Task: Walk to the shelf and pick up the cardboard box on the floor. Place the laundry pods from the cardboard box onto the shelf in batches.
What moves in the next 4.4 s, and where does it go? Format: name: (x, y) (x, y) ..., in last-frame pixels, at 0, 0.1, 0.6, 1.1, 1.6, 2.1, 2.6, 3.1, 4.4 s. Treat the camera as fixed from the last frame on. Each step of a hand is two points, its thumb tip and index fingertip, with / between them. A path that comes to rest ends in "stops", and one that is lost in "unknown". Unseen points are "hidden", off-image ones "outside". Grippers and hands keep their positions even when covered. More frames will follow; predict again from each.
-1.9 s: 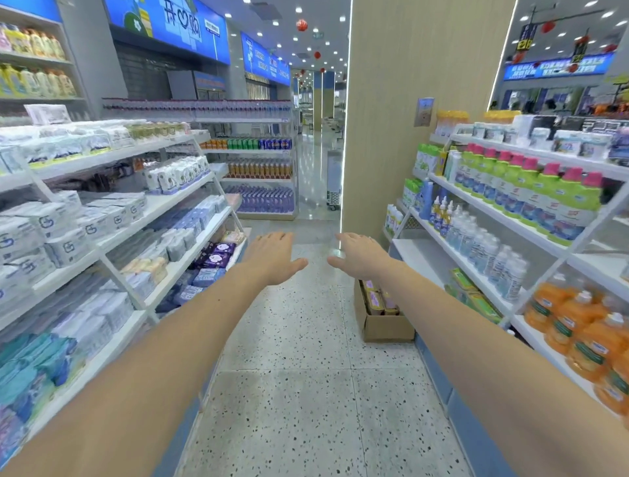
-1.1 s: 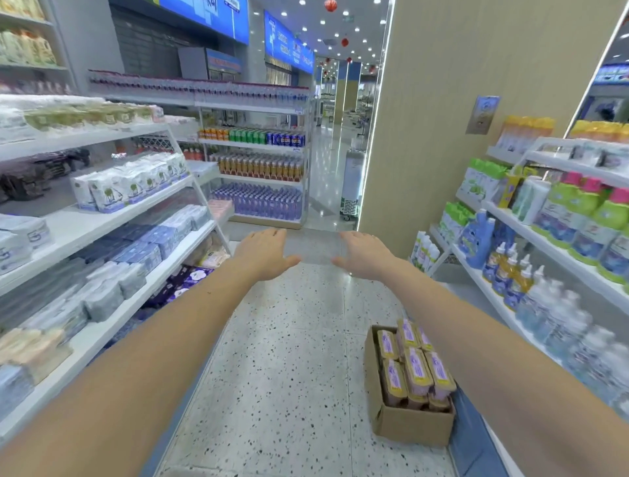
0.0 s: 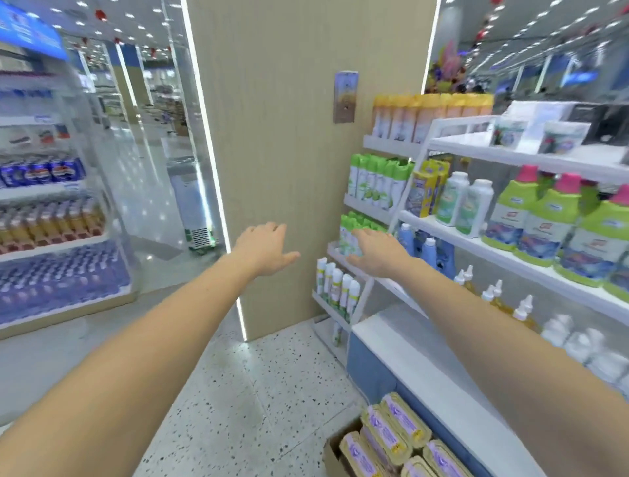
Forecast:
pink laundry pod tub with gold lid: (385, 435) (385, 435) (385, 435) (385, 435) (385, 435) (382, 433) (384, 431) (384, 435) (421, 376)
pink laundry pod tub with gold lid: (418, 469) (418, 469) (418, 469) (418, 469) (418, 469) outside outside outside (486, 428)
left hand: (299, 251)/(281, 226) (322, 238)/(308, 214) (423, 219)/(425, 199) (439, 266)/(442, 249) (406, 356)/(406, 341) (374, 411)/(371, 397) (373, 413)/(371, 414) (372, 413)/(368, 420) (412, 354)/(407, 358)
right hand: (347, 255)/(356, 235) (369, 246)/(378, 229) (473, 240)/(499, 226) (495, 304)/(526, 301) (466, 419)/(491, 424) outside outside outside (510, 436)/(516, 453)

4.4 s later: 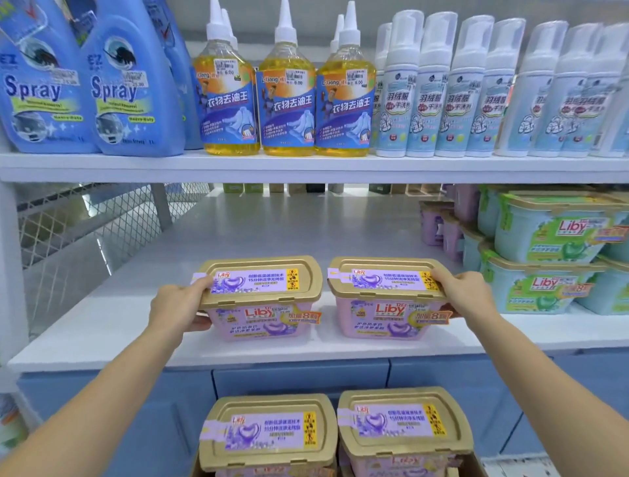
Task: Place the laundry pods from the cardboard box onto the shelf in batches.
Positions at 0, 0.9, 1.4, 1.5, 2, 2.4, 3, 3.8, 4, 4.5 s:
pink laundry pod tub with gold lid: (268, 433) (268, 433) (270, 440) (270, 440) (259, 422) (233, 339) (251, 232) (254, 238) stops
pink laundry pod tub with gold lid: (404, 430) (404, 430) (403, 432) (403, 432) (414, 407) (430, 307) (397, 228) (390, 238) stops
left hand: (216, 276)/(209, 296) (202, 366)/(196, 359) (225, 433)/(224, 452) (225, 432)/(224, 455) (203, 424)/(213, 446) (158, 341)/(175, 357) (190, 214)/(196, 231) (221, 208)/(218, 224) (219, 206)/(213, 229) (255, 319)/(217, 301)
right hand: (429, 266)/(434, 292) (460, 343)/(458, 335) (445, 422)/(449, 452) (443, 419)/(455, 455) (466, 398)/(473, 440) (495, 288)/(499, 324) (464, 197)/(463, 223) (439, 202)/(449, 235) (438, 201)/(447, 234) (407, 329)/(429, 310)

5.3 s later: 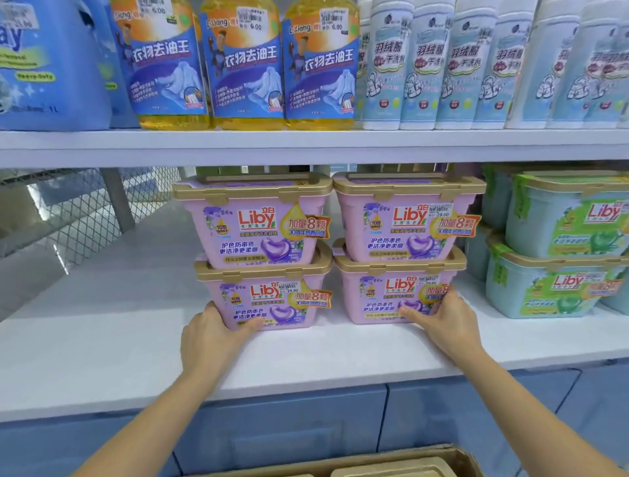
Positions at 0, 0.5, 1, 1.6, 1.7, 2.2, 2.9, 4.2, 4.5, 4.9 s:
pink laundry pod tub with gold lid: (264, 293) (313, 252) stops
pink laundry pod tub with gold lid: (397, 289) (407, 256) (408, 250) (415, 247) stops
pink laundry pod tub with gold lid: (255, 220) (290, 204) (295, 199) (307, 198) stops
pink laundry pod tub with gold lid: (407, 218) (413, 202) (414, 197) stops
pink laundry pod tub with gold lid: outside outside outside outside outside outside outside (187, 345) (220, 320) (233, 319)
pink laundry pod tub with gold lid: outside outside outside outside outside outside outside (418, 319) (396, 303) (388, 309)
left hand: (264, 313)/(234, 312) (296, 277)/(269, 277) (299, 271)/(274, 273) (273, 300)/(245, 280) (263, 317)/(237, 294) outside outside (97, 325)/(108, 356) (146, 299)/(152, 324) (169, 289)/(166, 319)
right hand: (396, 305)/(427, 291) (405, 270)/(428, 257) (408, 270)/(428, 253) (432, 295)/(447, 280) (431, 313)/(445, 292) outside/(465, 464) outside (479, 277)/(492, 313) (445, 257)/(458, 292) (433, 263)/(447, 294)

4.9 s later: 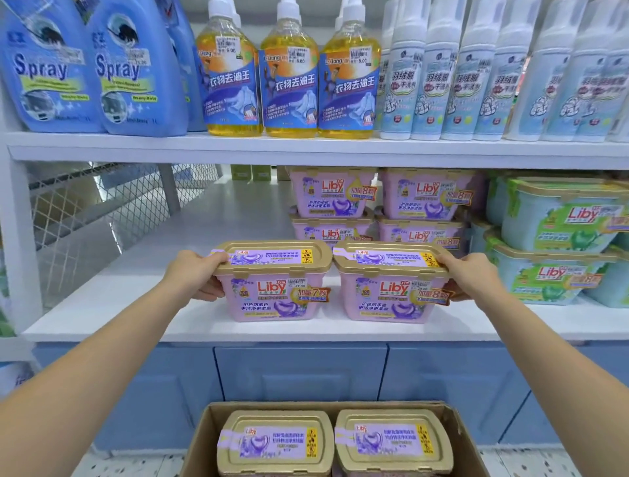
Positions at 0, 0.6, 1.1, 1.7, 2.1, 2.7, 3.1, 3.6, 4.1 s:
pink laundry pod tub with gold lid: (276, 444) (276, 444) (275, 448) (275, 448) (263, 430) (247, 258) (260, 212) (269, 216) (265, 220)
pink laundry pod tub with gold lid: (393, 442) (393, 442) (391, 446) (392, 444) (409, 428) (447, 247) (411, 214) (401, 220) (405, 220)
left hand: (227, 256)/(224, 277) (223, 325)/(211, 322) (238, 450)/(229, 445) (233, 443)/(238, 458) (210, 414)/(213, 436) (170, 228)/(176, 254) (200, 190)/(202, 216) (224, 183)/(224, 212) (230, 196)/(223, 214)
right hand: (431, 248)/(441, 274) (444, 330)/(448, 320) (431, 454)/(445, 446) (435, 435)/(439, 468) (460, 402)/(477, 449) (519, 205)/(525, 245) (478, 181)/(484, 204) (459, 182)/(464, 223) (442, 204)/(446, 217)

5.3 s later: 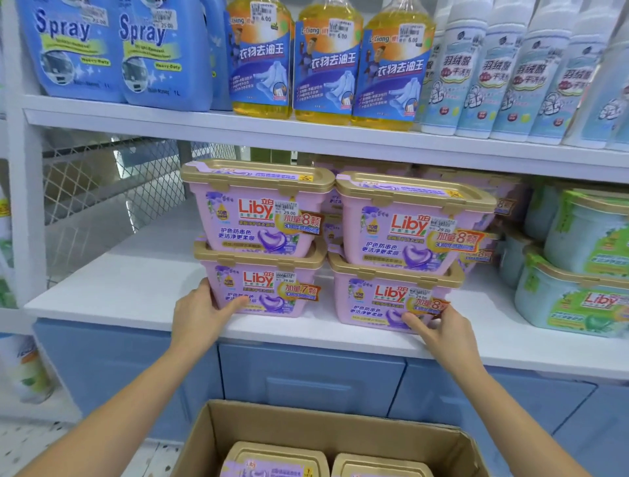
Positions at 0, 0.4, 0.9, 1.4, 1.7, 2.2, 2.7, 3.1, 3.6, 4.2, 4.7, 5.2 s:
pink laundry pod tub with gold lid: (258, 282) (185, 264) (156, 235) (171, 224) stops
pink laundry pod tub with gold lid: (393, 296) (294, 276) (241, 241) (252, 229) (257, 229) stops
pink laundry pod tub with gold lid: (258, 208) (182, 195) (148, 175) (164, 171) (166, 170) (159, 173) stops
pink laundry pod tub with gold lid: (413, 222) (301, 206) (243, 183) (255, 178) (260, 179) (256, 184) stops
pink laundry pod tub with gold lid: outside outside outside outside outside outside outside outside outside outside (242, 476) (266, 287)
pink laundry pod tub with gold lid: outside outside outside outside outside outside outside outside outside outside outside (430, 308)
left hand: (242, 296)/(220, 287) (170, 274)/(157, 265) (144, 248)/(139, 240) (161, 235)/(150, 232) (163, 236)/(154, 230) (159, 272)/(142, 251) (192, 473)/(180, 428) outside outside outside (172, 459)/outside (204, 255)/(204, 274)
right hand: (400, 312)/(420, 320) (316, 291)/(332, 298) (266, 258)/(280, 263) (272, 244)/(286, 245) (276, 245)/(291, 244) (314, 305)/(330, 285) (443, 472)/(451, 431) outside outside outside (505, 461)/outside (483, 282)/(495, 306)

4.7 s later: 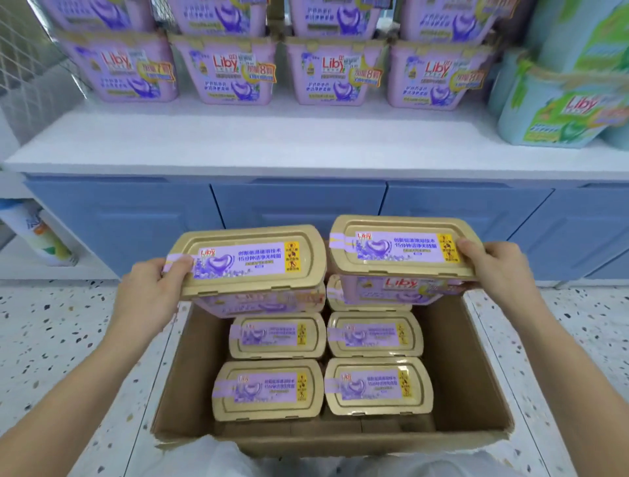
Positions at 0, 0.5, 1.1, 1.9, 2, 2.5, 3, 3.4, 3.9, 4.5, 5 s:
pink laundry pod tub with gold lid: (250, 269) (242, 106) (256, 108) stops
pink laundry pod tub with gold lid: (403, 258) (408, 113) (391, 111) stops
pink laundry pod tub with gold lid: (277, 335) (277, 335) (277, 335) (277, 335) (277, 335) (278, 338) (277, 338) (275, 334) (264, 299) (235, 149) outside
pink laundry pod tub with gold lid: (374, 333) (374, 333) (374, 333) (374, 333) (374, 333) (373, 335) (374, 336) (375, 334) (392, 304) (427, 150) outside
left hand: (188, 254)/(187, 279) (167, 72)/(174, 95) (200, 70)/(200, 90) (207, 187)/(204, 180) (229, 239)/(226, 231) (247, 332)/(234, 327) (246, 338)/(241, 356) (241, 328)/(235, 351) (214, 288)/(220, 311) (153, 125)/(170, 160) outside
right hand: (459, 238)/(461, 271) (463, 83)/(471, 107) (441, 71)/(446, 97) (456, 184)/(449, 183) (445, 232)/(440, 227) (406, 325)/(416, 320) (406, 334)/(413, 346) (411, 328)/(417, 344) (444, 289)/(452, 313) (509, 113)/(503, 158) outside/(524, 4)

